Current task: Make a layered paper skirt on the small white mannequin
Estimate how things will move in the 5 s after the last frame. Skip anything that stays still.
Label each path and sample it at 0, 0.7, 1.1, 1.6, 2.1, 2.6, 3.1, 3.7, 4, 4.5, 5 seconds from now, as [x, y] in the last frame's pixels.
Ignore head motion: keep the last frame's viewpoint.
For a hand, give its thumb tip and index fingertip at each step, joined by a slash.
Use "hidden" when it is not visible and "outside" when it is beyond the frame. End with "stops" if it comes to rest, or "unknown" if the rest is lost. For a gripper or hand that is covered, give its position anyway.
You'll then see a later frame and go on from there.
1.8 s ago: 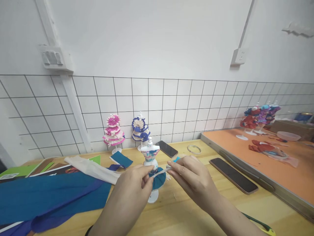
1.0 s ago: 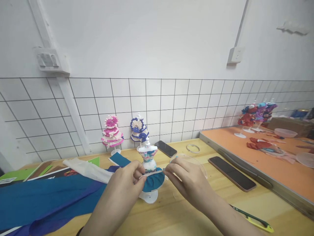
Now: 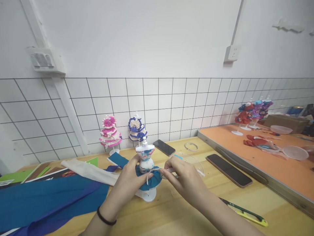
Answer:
small white mannequin with teal skirt: [147, 170] [150, 171] [152, 172] [153, 173] [155, 174] [152, 171] [151, 173] [154, 178] [156, 186] [156, 193] [160, 204]
roll of white tape: [164, 172] [169, 181] [171, 184] [173, 185] [172, 185] [173, 182] [171, 172] [174, 178] [175, 184] [173, 192] [177, 202]
left hand: [152, 172]/[151, 157] [157, 172]/[155, 160] [158, 174]/[157, 159] [159, 176]/[158, 161] [164, 178]/[160, 160] [155, 168]/[156, 155] [154, 168]/[156, 161] [155, 173]/[159, 160] [154, 179]/[162, 167] [154, 184]/[164, 172] [157, 199]/[163, 165]
right hand: [164, 169]/[167, 173] [161, 173]/[170, 178] [161, 172]/[172, 178] [161, 172]/[174, 177] [162, 173]/[174, 178] [165, 170]/[171, 175] [167, 165]/[171, 170] [166, 169]/[171, 175] [164, 181]/[168, 183] [162, 191]/[162, 178] [168, 210]/[160, 193]

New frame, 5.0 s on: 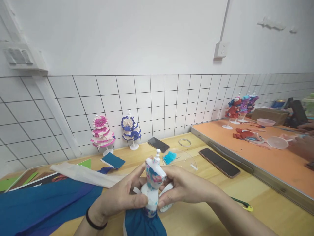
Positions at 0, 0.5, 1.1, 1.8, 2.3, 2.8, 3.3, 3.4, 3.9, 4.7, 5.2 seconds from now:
small white mannequin with teal skirt: [150, 202] [154, 190] [157, 171] [156, 172] [153, 169] [146, 167] [148, 168] [149, 169] [154, 170] [153, 171] [155, 175]
roll of white tape: [166, 199] [170, 188] [173, 181] [170, 181] [170, 182] [161, 172] [161, 162] [162, 162] [163, 162] [168, 165] [169, 173]
left hand: [146, 198]/[155, 163] [150, 182]/[148, 173] [155, 185]/[153, 195] [158, 176]/[154, 158] [152, 172]/[152, 161] [145, 168]/[143, 157] [151, 166]/[147, 158] [152, 167]/[148, 159] [155, 169]/[151, 160] [153, 170]/[156, 162] [152, 173]/[154, 168]
right hand: [158, 208]/[150, 191] [160, 192]/[154, 175] [159, 168]/[166, 165] [158, 170]/[163, 167] [163, 169]/[161, 169] [165, 170]/[166, 178] [165, 160]/[166, 166] [165, 159]/[165, 163] [165, 160]/[164, 163] [165, 163]/[162, 155] [165, 170]/[167, 179]

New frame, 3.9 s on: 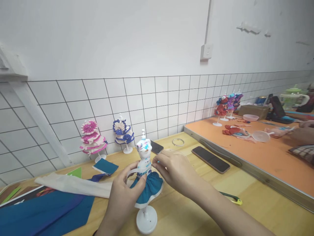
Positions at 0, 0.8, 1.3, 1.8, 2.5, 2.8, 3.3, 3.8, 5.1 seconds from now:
small white mannequin with teal skirt: [144, 174] [144, 176] [145, 180] [145, 182] [147, 181] [150, 172] [152, 166] [147, 173] [136, 171]
roll of white tape: [154, 165] [158, 167] [159, 176] [162, 181] [164, 181] [166, 176] [164, 168] [158, 173] [151, 166]
left hand: [145, 173]/[142, 164] [144, 174]/[147, 166] [142, 178]/[145, 172] [143, 182]/[142, 188] [135, 166]/[138, 165] [133, 167]/[132, 172] [152, 190]/[154, 185] [149, 177]/[143, 169] [141, 169]/[130, 167]
right hand: [156, 163]/[155, 166] [155, 166]/[152, 158] [154, 173]/[158, 182] [152, 179]/[159, 185] [154, 174]/[160, 184] [155, 166]/[162, 176] [157, 162]/[162, 172] [152, 171]/[156, 176] [159, 168]/[161, 176]

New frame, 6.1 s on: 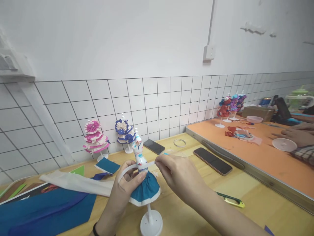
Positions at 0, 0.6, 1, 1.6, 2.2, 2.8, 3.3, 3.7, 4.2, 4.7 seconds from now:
small white mannequin with teal skirt: [142, 171] [144, 173] [144, 173] [144, 173] [145, 176] [146, 185] [150, 187] [156, 172] [156, 173] [150, 181]
roll of white tape: [153, 164] [153, 163] [156, 167] [158, 169] [157, 169] [164, 179] [168, 181] [171, 175] [172, 183] [167, 188]
left hand: [146, 171]/[140, 166] [144, 173]/[143, 164] [142, 171]/[144, 160] [143, 171]/[146, 162] [143, 175]/[145, 166] [140, 185]/[146, 170] [142, 173]/[151, 176] [138, 172]/[147, 172] [147, 194]/[162, 201] [151, 180]/[153, 165]
right hand: [159, 162]/[160, 169] [159, 163]/[157, 168] [159, 162]/[154, 156] [159, 164]/[157, 168] [156, 166]/[156, 168] [154, 179]/[153, 176] [157, 181]/[157, 183] [161, 164]/[169, 174] [162, 166]/[170, 175] [158, 176]/[160, 182]

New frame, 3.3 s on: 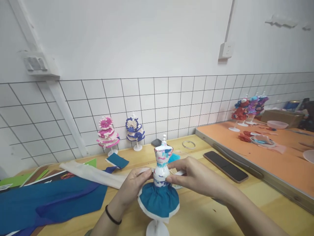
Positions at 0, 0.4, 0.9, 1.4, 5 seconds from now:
small white mannequin with teal skirt: [161, 184] [167, 171] [166, 171] [161, 178] [109, 169]
roll of white tape: [179, 180] [182, 174] [182, 183] [178, 187] [116, 186]
left hand: [153, 170]/[162, 173] [150, 168]/[158, 169] [158, 191]/[173, 198] [162, 177]/[164, 163] [110, 166]/[118, 166]
right hand: [168, 179]/[167, 181] [172, 163]/[180, 174] [173, 165]/[181, 174] [169, 175]/[171, 180] [127, 152]/[128, 157]

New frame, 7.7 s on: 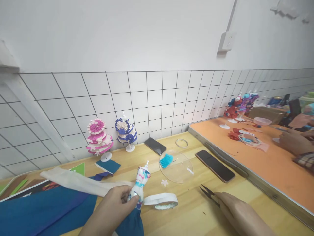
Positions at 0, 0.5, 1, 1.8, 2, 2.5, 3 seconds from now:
roll of white tape: [165, 202] [163, 200] [158, 201] [154, 198] [153, 199] [165, 182] [173, 182]
yellow and black thread snips: [212, 196] [195, 201] [173, 208] [160, 191] [153, 183] [163, 181] [174, 181]
left hand: [138, 194]/[135, 205] [134, 195]/[130, 206] [133, 196]/[130, 206] [133, 196]/[132, 205] [134, 197]/[133, 204] [137, 191]/[134, 203] [142, 188]/[141, 195]

